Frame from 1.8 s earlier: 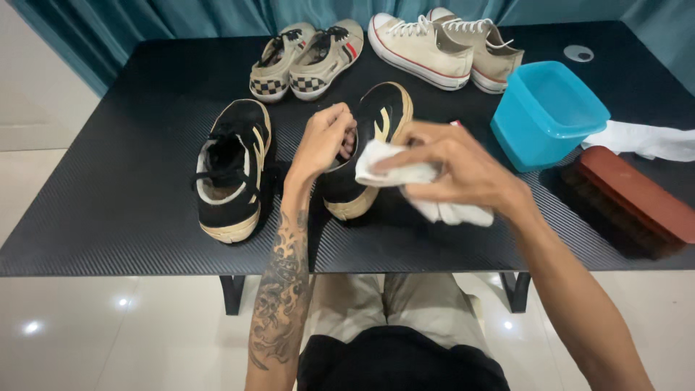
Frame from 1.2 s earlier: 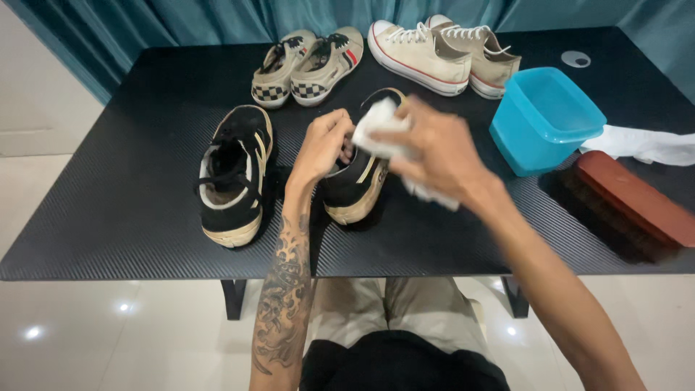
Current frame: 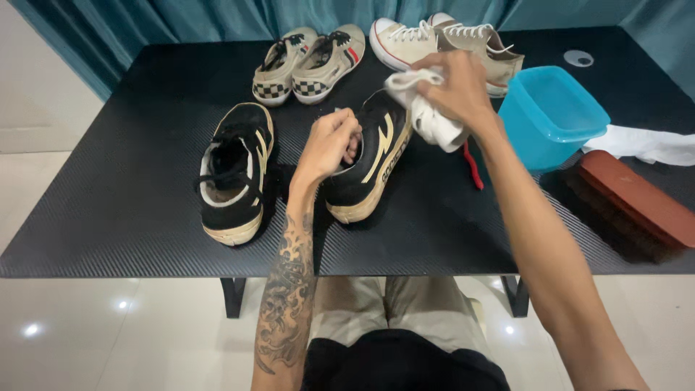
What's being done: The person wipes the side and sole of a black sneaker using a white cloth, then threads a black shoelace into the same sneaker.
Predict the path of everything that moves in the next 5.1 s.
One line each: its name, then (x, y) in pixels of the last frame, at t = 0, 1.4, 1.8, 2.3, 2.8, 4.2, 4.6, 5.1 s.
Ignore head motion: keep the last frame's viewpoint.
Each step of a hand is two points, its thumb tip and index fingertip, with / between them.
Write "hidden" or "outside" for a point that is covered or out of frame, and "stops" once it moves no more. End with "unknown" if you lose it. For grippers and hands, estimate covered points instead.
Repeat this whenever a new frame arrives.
black sneaker with cream stripes: (369, 157) (382, 160) (373, 160) (381, 140) (372, 139) (374, 142) stops
white wiping cloth: (428, 110) (450, 108) (430, 134) (435, 121) (431, 133) (446, 112) (444, 118) (432, 130)
left hand: (356, 124)/(352, 141) (374, 153)/(366, 158) (348, 130)/(352, 157) (354, 85)/(362, 138) (337, 86)/(348, 134) (332, 91)/(339, 142) (337, 90)/(342, 141) (343, 93)/(349, 142)
right hand: (424, 82)/(412, 69) (451, 77)/(438, 81) (424, 111)/(430, 73) (449, 117)/(428, 87) (445, 132)/(423, 100) (443, 106)/(432, 69) (438, 110)/(429, 75) (417, 118)/(409, 85)

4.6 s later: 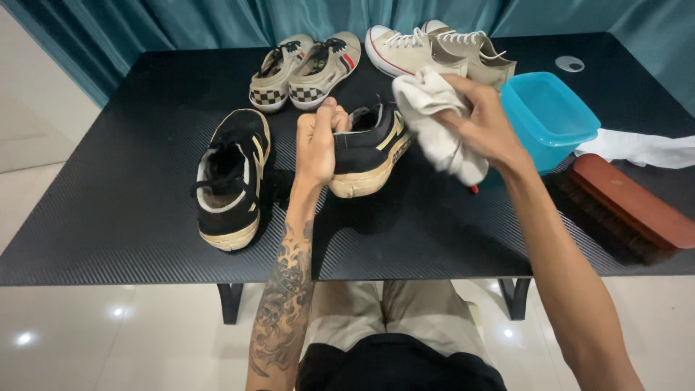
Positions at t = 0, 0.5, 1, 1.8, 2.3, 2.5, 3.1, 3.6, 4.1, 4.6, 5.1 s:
black sneaker with cream stripes: (370, 149) (369, 151) (421, 75) (361, 100) (349, 104) (348, 103) (345, 105) (349, 102) (376, 96) (419, 136) (398, 163)
white wiping cloth: (438, 124) (427, 136) (516, 84) (408, 121) (414, 131) (423, 114) (418, 118) (423, 127) (479, 118) (498, 139) (504, 192)
left hand: (333, 97)/(338, 146) (339, 99)/(345, 148) (402, 46)/(409, 66) (334, 66)/(335, 56) (311, 74)/(309, 65) (307, 75)/(315, 79) (304, 80)/(307, 72) (311, 67)/(310, 69) (366, 21)/(347, 13) (414, 155)/(418, 135) (374, 189)/(396, 182)
right hand: (432, 115)/(422, 81) (412, 124)/(403, 92) (524, 44)/(534, 38) (413, 108)/(398, 72) (405, 123)/(384, 92) (421, 105)/(392, 74) (402, 107)/(386, 73) (418, 116)/(397, 86) (472, 95)/(462, 88) (494, 111)/(478, 110) (506, 153)/(510, 159)

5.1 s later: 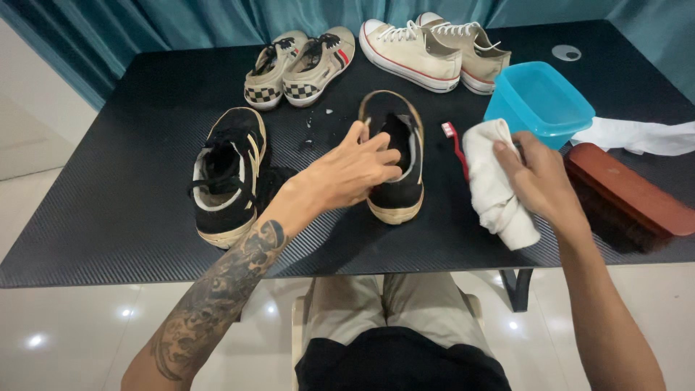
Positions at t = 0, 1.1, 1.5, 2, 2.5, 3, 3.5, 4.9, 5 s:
black sneaker with cream stripes: (394, 157) (370, 58) stops
white wiping cloth: (497, 182) (459, 149) (481, 123) (479, 112) (497, 109) (472, 153) stops
black shoelace: (277, 182) (300, 155) (307, 147) (291, 96) (317, 63) (318, 8) outside (328, 30) (329, 26)
left hand: (367, 183)/(388, 176) (296, 186)/(283, 169) (307, 168)/(312, 154) (332, 140)/(335, 120) (340, 120)/(343, 100) (332, 43)/(338, 28) (378, 9)/outside (304, 35)/(304, 26) (301, 41)/(305, 31)
right hand: (498, 144)/(503, 150) (446, 151)/(452, 139) (436, 134)/(438, 124) (432, 128)/(436, 119) (447, 121)/(447, 112) (402, 59)/(395, 41) (410, 24)/(401, 18) (421, 56)/(400, 40) (425, 51)/(402, 37)

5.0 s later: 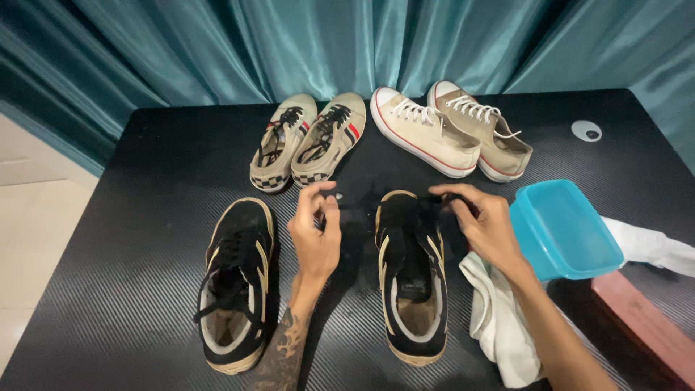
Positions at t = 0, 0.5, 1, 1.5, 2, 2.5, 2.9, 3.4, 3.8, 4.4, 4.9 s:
black shoelace: (364, 217) (398, 212) (375, 210) (365, 220) (337, 208) (365, 217) (323, 223) (335, 212) (360, 193) (338, 217) (331, 216)
left hand: (329, 198)/(334, 186) (395, 220)/(398, 202) (388, 204)/(392, 203) (348, 188)/(344, 163) (307, 170)/(320, 182) (378, 197)/(382, 206) (381, 193)/(378, 169) (251, 167)/(274, 190) (341, 175)/(312, 154) (435, 219)/(405, 209) (415, 198)/(413, 196)
right hand: (454, 202)/(432, 189) (445, 200)/(426, 194) (427, 217)/(414, 189) (432, 192)/(426, 191) (437, 191)/(434, 201) (417, 203)/(417, 216) (417, 201)/(419, 216) (431, 201)/(434, 219) (429, 194)/(424, 209) (418, 191)/(414, 205) (437, 220)/(423, 208)

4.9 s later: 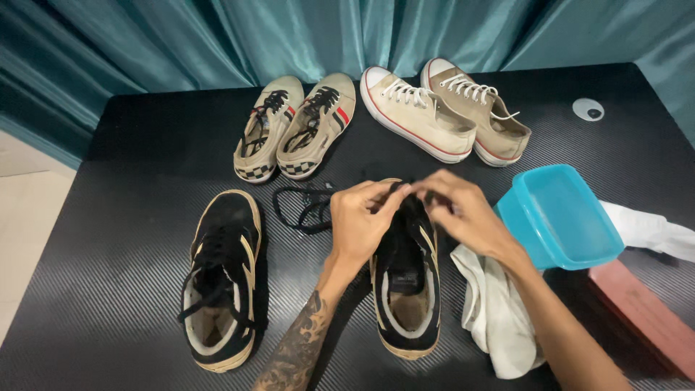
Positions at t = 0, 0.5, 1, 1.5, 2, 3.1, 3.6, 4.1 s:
left hand: (406, 188)/(404, 186) (401, 217)/(395, 219) (405, 226)/(402, 222) (406, 227)/(403, 221) (406, 226)/(400, 221) (408, 217)/(403, 222) (405, 230)/(399, 223) (406, 230)/(399, 224)
right hand: (430, 209)/(415, 197) (420, 204)/(420, 194) (417, 211)/(416, 202) (415, 208)/(409, 202) (411, 205)/(415, 199) (425, 214)/(411, 207) (422, 221)/(422, 205) (420, 206)/(422, 191)

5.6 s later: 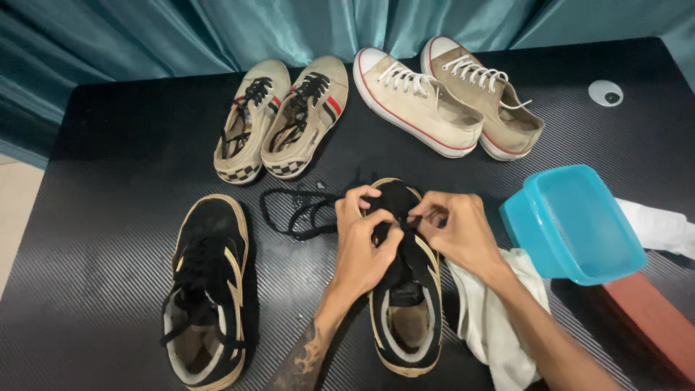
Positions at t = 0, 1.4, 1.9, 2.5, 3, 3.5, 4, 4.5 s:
left hand: (397, 229)/(393, 230) (403, 230)/(395, 231) (406, 230)/(399, 227) (403, 231)/(395, 229) (398, 231)/(393, 231) (401, 234)/(392, 233) (403, 230)/(393, 230) (406, 242)/(391, 232)
right hand: (418, 225)/(412, 218) (410, 247)/(429, 205) (423, 237)/(420, 201) (433, 221)/(410, 210) (415, 242)/(416, 201) (417, 241)/(416, 186) (420, 231)/(419, 223) (422, 229)/(423, 220)

